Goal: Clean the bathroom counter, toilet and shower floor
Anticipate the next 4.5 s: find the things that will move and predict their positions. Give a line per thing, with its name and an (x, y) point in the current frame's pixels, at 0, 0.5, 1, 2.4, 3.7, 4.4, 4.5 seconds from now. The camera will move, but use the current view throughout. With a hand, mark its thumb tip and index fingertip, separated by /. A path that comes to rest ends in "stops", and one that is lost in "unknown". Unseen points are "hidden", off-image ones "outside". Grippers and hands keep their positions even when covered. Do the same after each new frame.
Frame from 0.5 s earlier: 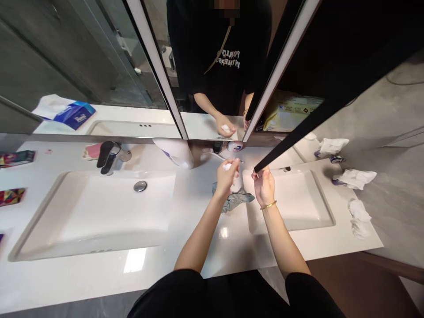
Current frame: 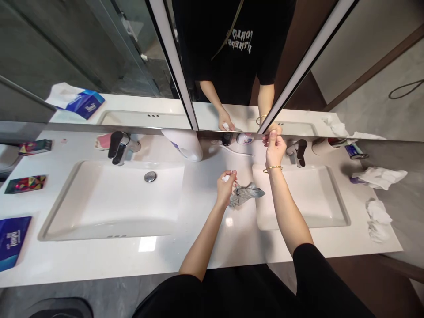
crumpled white tissue: (227, 179) (222, 184) (220, 184) (218, 183) (192, 196) (205, 195) (209, 198)
mirrored cabinet door: (358, 75) (323, 117) stops
grey-blue cleaning cloth: (244, 193) (244, 193) (244, 193) (244, 193) (227, 159) (273, 166) (273, 155)
left hand: (238, 171)/(234, 176) (231, 176)/(228, 181) (229, 175)/(226, 181) (221, 171)/(218, 177) (197, 185)/(194, 191) (211, 186)/(206, 193) (214, 188)/(210, 194)
right hand: (275, 130)/(265, 138) (244, 139)/(251, 135) (250, 136)/(255, 136) (235, 154)/(234, 152) (210, 155)/(212, 150) (273, 160)/(272, 152) (267, 154)/(269, 147)

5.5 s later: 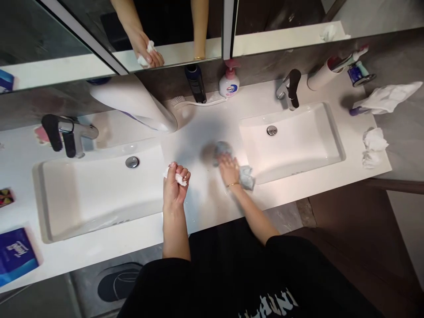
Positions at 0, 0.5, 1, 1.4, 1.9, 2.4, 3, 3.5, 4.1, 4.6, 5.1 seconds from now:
crumpled white tissue: (178, 178) (190, 179) (230, 178) (278, 179) (298, 185) (235, 229) (120, 292) (78, 298) outside (2, 285) outside
grey-blue cleaning cloth: (230, 165) (214, 201) (303, 177) (323, 180) (336, 170) (234, 199) (235, 139) (143, 234) (82, 246) (119, 234) (122, 230)
blue tissue pack: (17, 255) (17, 255) (17, 255) (17, 255) (17, 255) (17, 255) (17, 255) (17, 255) (17, 255) (1, 261) outside
left hand: (177, 160)/(175, 169) (191, 163)/(187, 169) (235, 163)/(225, 168) (285, 164)/(272, 171) (305, 172)/(291, 178) (232, 218)/(230, 220) (108, 286)/(124, 278) (60, 291)/(84, 283) outside outside/(7, 277) outside

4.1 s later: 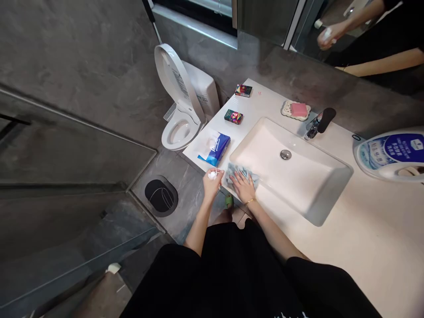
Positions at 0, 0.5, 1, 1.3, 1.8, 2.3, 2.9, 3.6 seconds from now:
crumpled white tissue: (213, 175) (210, 160) (165, 143) (169, 131) (214, 134) (212, 121) (209, 101) (215, 100)
grey-blue cleaning cloth: (241, 178) (273, 199) stops
blue tissue pack: (215, 148) (213, 146) (177, 131) (178, 122) (218, 127) (222, 127) (226, 127) (226, 127)
small dark box with colorful pattern: (233, 117) (233, 117) (233, 117) (233, 117) (233, 117) (233, 117) (242, 89) (227, 100)
left hand: (224, 170)/(220, 171) (211, 158)/(212, 158) (169, 138)/(171, 141) (173, 128)/(175, 131) (214, 132)/(216, 134) unknown
right hand: (235, 185)/(230, 177) (261, 196)/(261, 191) (193, 154)/(194, 148) (168, 137)/(167, 137) (182, 131)/(183, 128) (205, 123)/(207, 120) (240, 95)/(242, 84) (224, 103)/(227, 93)

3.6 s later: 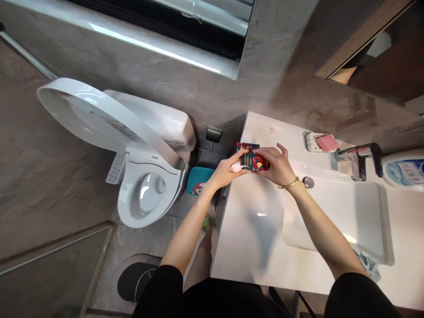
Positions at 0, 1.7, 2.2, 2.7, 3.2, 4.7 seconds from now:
crumpled white tissue: (236, 167) (162, 222) (174, 210) (187, 197) hidden hidden
small dark box with colorful pattern: (253, 162) (182, 223) (202, 209) (201, 196) (192, 183) hidden
small dark box with colorful pattern: (248, 146) (248, 146) (248, 146) (248, 146) (248, 146) (229, 148)
left hand: (249, 172)/(248, 151) (167, 211)/(170, 213) (172, 198)/(175, 203) (184, 188)/(187, 191) (185, 200)/(187, 199) (236, 152)/(224, 132)
right hand: (252, 168)/(251, 152) (178, 229)/(192, 217) (197, 205)/(205, 206) (196, 194)/(207, 193) (185, 210)/(192, 205) (316, 175)/(327, 167)

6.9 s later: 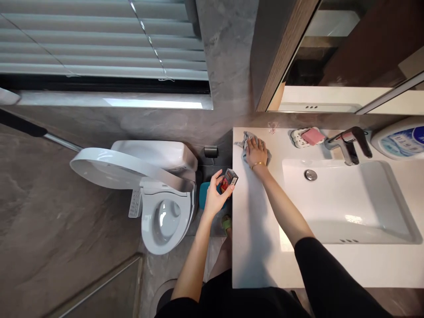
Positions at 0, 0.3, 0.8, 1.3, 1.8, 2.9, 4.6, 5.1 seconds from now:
grey-blue cleaning cloth: (253, 149) (249, 144) (252, 184) (243, 191) (277, 228) (244, 225) (327, 180) (325, 177)
small dark box with colorful pattern: (229, 180) (225, 181) (223, 156) (239, 146) (245, 150) stops
left hand: (233, 187)/(222, 172) (229, 186)/(218, 172) (230, 163)/(219, 148) (244, 155)/(236, 142) (257, 172)/(252, 156) (262, 273)/(248, 252) (319, 169)/(318, 172) (331, 170)/(332, 172)
right hand: (248, 151)/(248, 144) (242, 147)/(241, 139) (254, 190)/(245, 182) (240, 201)/(233, 188) (278, 241)/(275, 222) (241, 239)/(232, 226) (324, 167)/(321, 171) unknown

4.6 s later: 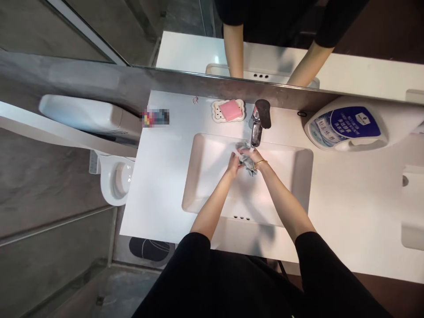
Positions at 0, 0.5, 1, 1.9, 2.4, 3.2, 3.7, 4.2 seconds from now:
grey-blue cleaning cloth: (247, 162) (244, 159) (248, 157) (241, 161) (235, 162) (234, 168) (211, 132) (226, 118)
white soap dish with pink soap: (229, 110) (229, 110) (229, 110) (231, 110) (209, 107) (183, 119) stops
left hand: (240, 150)/(240, 152) (248, 152)/(249, 154) (247, 153)/(244, 146) (227, 124)/(225, 101) (207, 122)/(203, 98) (179, 136)/(180, 107) stops

